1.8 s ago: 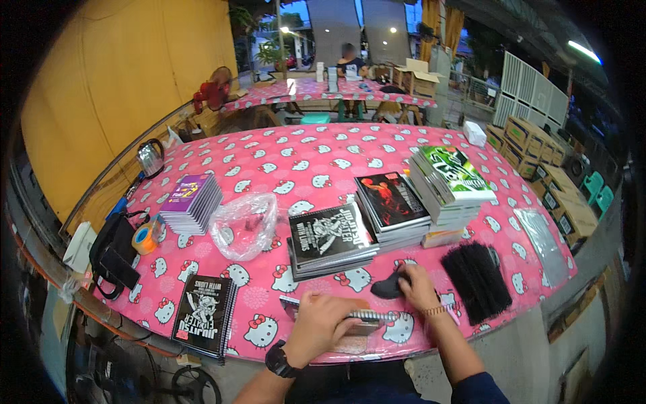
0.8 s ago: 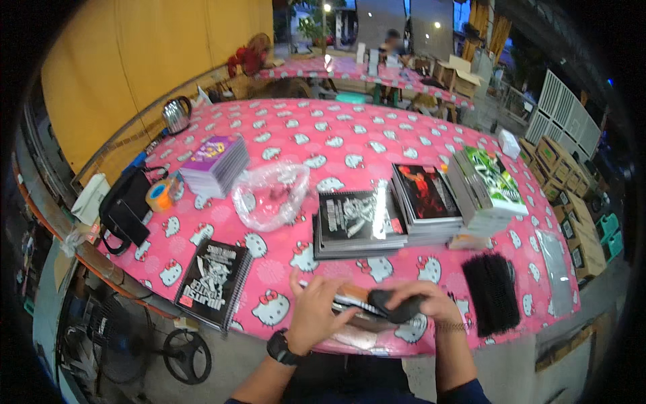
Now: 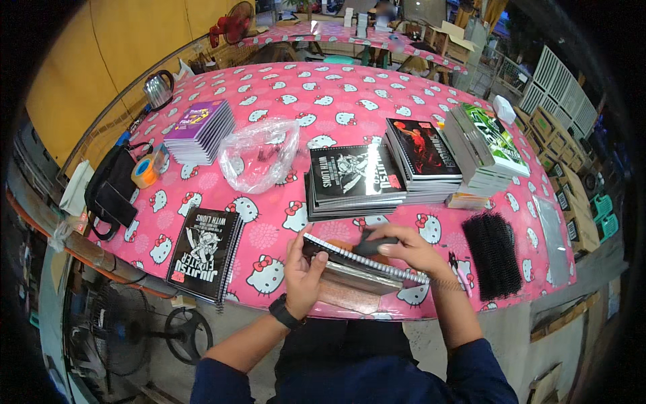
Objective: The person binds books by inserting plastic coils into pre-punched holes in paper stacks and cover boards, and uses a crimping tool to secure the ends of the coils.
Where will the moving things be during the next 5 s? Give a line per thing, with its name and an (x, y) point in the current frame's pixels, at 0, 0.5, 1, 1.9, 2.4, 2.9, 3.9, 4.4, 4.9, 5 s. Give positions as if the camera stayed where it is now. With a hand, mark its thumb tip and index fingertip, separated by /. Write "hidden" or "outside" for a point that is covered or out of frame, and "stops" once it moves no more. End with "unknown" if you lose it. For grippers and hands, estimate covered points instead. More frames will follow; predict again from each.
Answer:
black Jiujitsu notebook: (363, 263) (366, 262) (362, 273) (375, 270) (379, 271) (338, 258) (205, 251) stops
black Jiujitsu notebook: (355, 171) (355, 171) (355, 171) (355, 171) (355, 171) (355, 171) (357, 174) (356, 201) (355, 237) (339, 247)
black rubber pad: (374, 245) (367, 235) (354, 238) (419, 243) (430, 262) stops
black plastic spiral coil: (397, 273) (396, 268) (369, 270) (377, 262) (385, 261) (351, 249) (231, 256) (226, 261) stops
left hand: (326, 253)/(309, 225) (324, 253)/(304, 227) (319, 254)/(300, 229) (326, 254)/(318, 245) (315, 263)/(315, 246) (281, 250)/(282, 250) (228, 239)/(210, 224) (306, 241)/(293, 188) (291, 259)/(293, 241) (285, 263)/(280, 242)
right hand: (388, 256)/(374, 245) (381, 246)/(364, 237) (362, 248)/(353, 237) (430, 244)/(434, 224) (315, 262)/(317, 247) (325, 268)/(324, 241) (379, 205)/(373, 195) (409, 235)/(426, 192) (395, 254)/(394, 237) (389, 263)/(392, 236)

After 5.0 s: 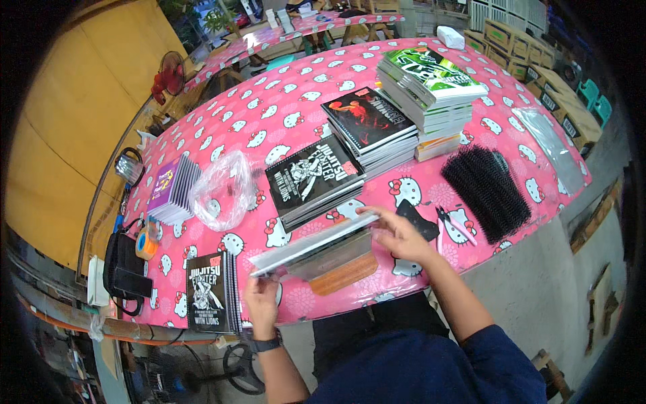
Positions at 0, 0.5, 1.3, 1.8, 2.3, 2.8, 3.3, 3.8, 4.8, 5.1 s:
black Jiujitsu notebook: (315, 245) (325, 245) (317, 243) (321, 245) (306, 252) (318, 231) (320, 222) (328, 221) (335, 251) (337, 249)
black rubber pad: (418, 220) (418, 220) (418, 220) (411, 221) (406, 222) hidden hidden hidden (407, 236) (381, 228)
black plastic spiral coil: hidden (471, 193) (451, 222) (438, 220) (420, 249) (425, 224) (428, 203) (436, 208) (430, 254) (421, 255)
left hand: (277, 277)/(266, 259) (265, 247)/(264, 230) (388, 241)/(366, 229) (386, 243)/(373, 227) (378, 243)/(375, 231) (402, 233)/(391, 233) (400, 221)/(392, 219) (413, 232)/(401, 222) (376, 261)/(351, 223) (376, 260)/(348, 218)
right hand: (373, 241)/(367, 213) (463, 190)/(467, 178) (419, 235)/(409, 216) (397, 244)/(387, 235) (420, 215)/(428, 208) (407, 202)/(408, 188) (415, 220)/(405, 194) (409, 208)/(402, 185) (412, 240)/(388, 234) (410, 234)/(387, 230)

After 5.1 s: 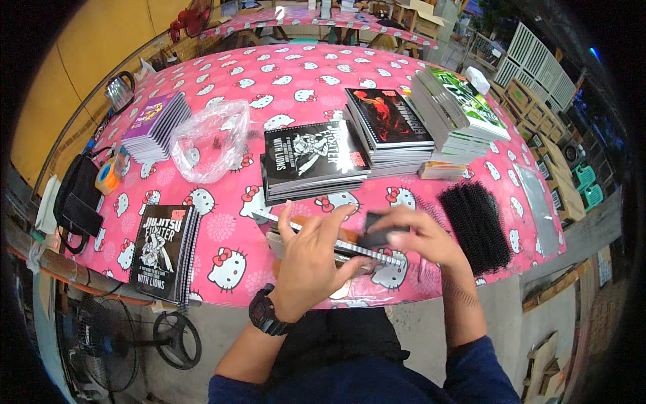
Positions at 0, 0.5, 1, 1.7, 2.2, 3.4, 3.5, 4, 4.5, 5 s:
black Jiujitsu notebook: (323, 240) (313, 245) (304, 255) (320, 250) (320, 251) (294, 285) (251, 274) (161, 255) (166, 250) (166, 250)
black Jiujitsu notebook: (315, 150) (315, 150) (315, 150) (315, 150) (315, 150) (315, 150) (315, 150) (315, 150) (284, 155) (344, 207)
black rubber pad: (383, 230) (364, 222) (357, 215) (338, 208) (304, 208) (375, 231) stops
wooden slotted book stand: (313, 261) (313, 261) (313, 261) (313, 261) (313, 261) (313, 261) (313, 261) (309, 267) (339, 271) (339, 271)
black plastic spiral coil: (419, 269) (391, 254) (376, 249) (361, 243) (347, 233) (336, 245) (299, 241) (194, 258) stops
left hand: (365, 263)/(352, 209) (345, 251)/(315, 192) (337, 247)/(292, 195) (282, 225)/(271, 202) (282, 223)/(270, 198) (221, 222)/(225, 209) (167, 208)/(181, 196) (202, 207)/(201, 206) (234, 167)/(228, 171) (268, 230)/(267, 224)
right hand: (416, 244)/(386, 234) (387, 232)/(362, 224) (365, 224)/(349, 217) (339, 205)/(320, 206) (319, 212)/(309, 206) (417, 251)/(432, 211) (439, 240)/(454, 202) (356, 286)/(361, 248) (386, 263)/(388, 239) (381, 238)/(382, 232)

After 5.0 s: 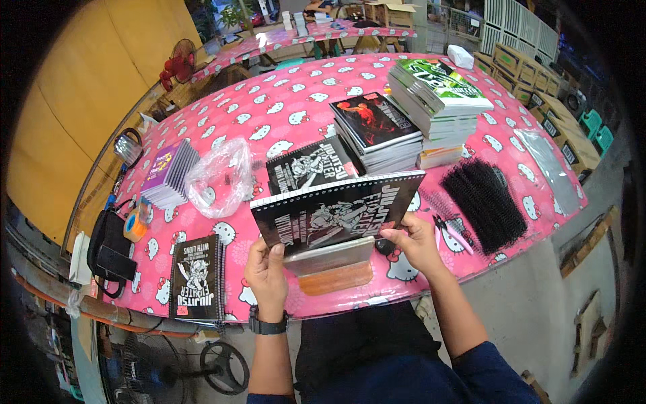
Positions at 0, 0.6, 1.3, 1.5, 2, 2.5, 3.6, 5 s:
black Jiujitsu notebook: (338, 212) (327, 245) (323, 244) (317, 244) (318, 245) (311, 245) (319, 246) (299, 252)
black rubber pad: (385, 244) (385, 244) (385, 244) (385, 244) (385, 244) (387, 224) (395, 217) (373, 245)
black plastic spiral coil: hidden (433, 206) (448, 200) (429, 240) (428, 250) (427, 253) (426, 254) (380, 263)
left hand: (277, 246)/(276, 241) (259, 224)/(258, 208) (393, 247)/(380, 225) (374, 252)/(372, 238) (369, 251)/(370, 247) (386, 255)/(383, 239) (383, 253)/(377, 242) (337, 259)/(311, 223)
right hand: (383, 233)/(383, 227) (426, 202)/(431, 197) (443, 174)/(436, 164) (411, 239)/(401, 229) (400, 250)/(392, 239) (396, 216)/(391, 196) (393, 241)/(392, 209) (394, 236)/(370, 234)

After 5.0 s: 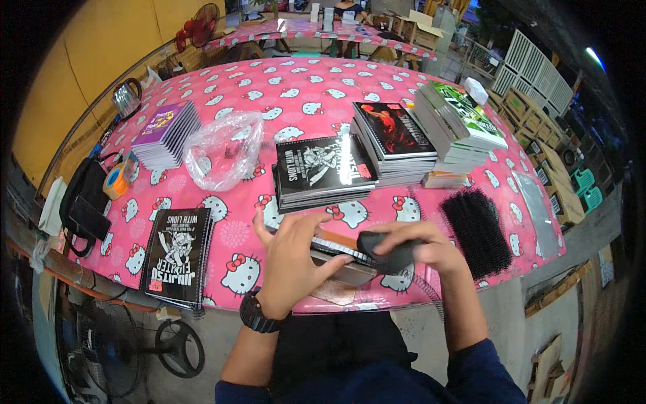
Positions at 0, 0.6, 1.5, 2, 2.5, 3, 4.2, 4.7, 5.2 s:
black Jiujitsu notebook: (323, 245) (324, 247) (324, 246) (329, 244) (358, 285) (354, 285) (169, 253) (176, 257) (176, 257)
black Jiujitsu notebook: (324, 165) (324, 165) (324, 165) (324, 165) (324, 165) (324, 165) (321, 162) (304, 211) (329, 218)
black rubber pad: (387, 251) (367, 224) (333, 215) (315, 204) hidden hidden (331, 223) stops
black plastic spiral coil: (399, 271) (381, 260) (351, 249) (347, 237) (378, 245) (367, 238) (198, 254) (195, 264) (195, 264)
left hand: (347, 260)/(330, 218) (317, 242)/(265, 198) (288, 229)/(271, 204) (284, 226)/(272, 205) (375, 248)/(372, 233) (362, 239)/(353, 225) (209, 273)/(191, 250) (252, 251)/(249, 223) (279, 224)/(273, 198)
right hand: (418, 247)/(392, 241) (395, 228)/(364, 225) (361, 205)/(327, 210) (322, 207)/(313, 202) (372, 249)/(380, 233) (364, 251)/(373, 222) (346, 186)/(342, 180) (370, 241)/(379, 205) (371, 255)/(366, 247)

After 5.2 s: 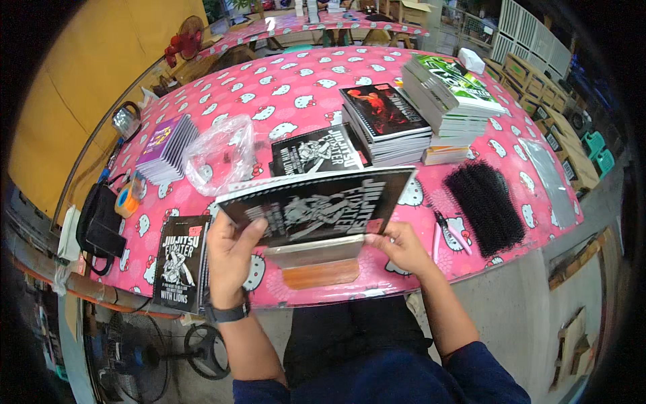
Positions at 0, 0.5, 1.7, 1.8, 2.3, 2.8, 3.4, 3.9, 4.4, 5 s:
black Jiujitsu notebook: (318, 207) (287, 235) (280, 239) (295, 230) (291, 233) (289, 239) (286, 236) (274, 233) (276, 232) (296, 237)
black rubber pad: (323, 212) (323, 212) (323, 212) (323, 212) (360, 210) (351, 216) (350, 224) (342, 213) (317, 218) (291, 215)
black plastic spiral coil: hidden (433, 184) (393, 256) (406, 249) (386, 261) (378, 254) (381, 246) (376, 248) (360, 246) (328, 241)
left hand: (263, 221)/(253, 197) (226, 229)/(228, 219) (354, 257)/(346, 233) (361, 254)/(360, 237) (344, 244)/(342, 232) (339, 253)/(332, 225) (328, 255)/(311, 239) (330, 248)/(310, 210) (332, 251)/(295, 194) (263, 226)/(252, 203)
right hand: (367, 240)/(361, 232) (419, 171)/(418, 161) (365, 246)/(354, 227) (374, 226)/(362, 212) (357, 247)/(367, 226) (348, 243)/(346, 210) (364, 260)/(347, 234) (365, 232)/(348, 217) (333, 241)/(323, 220) (323, 220)/(307, 214)

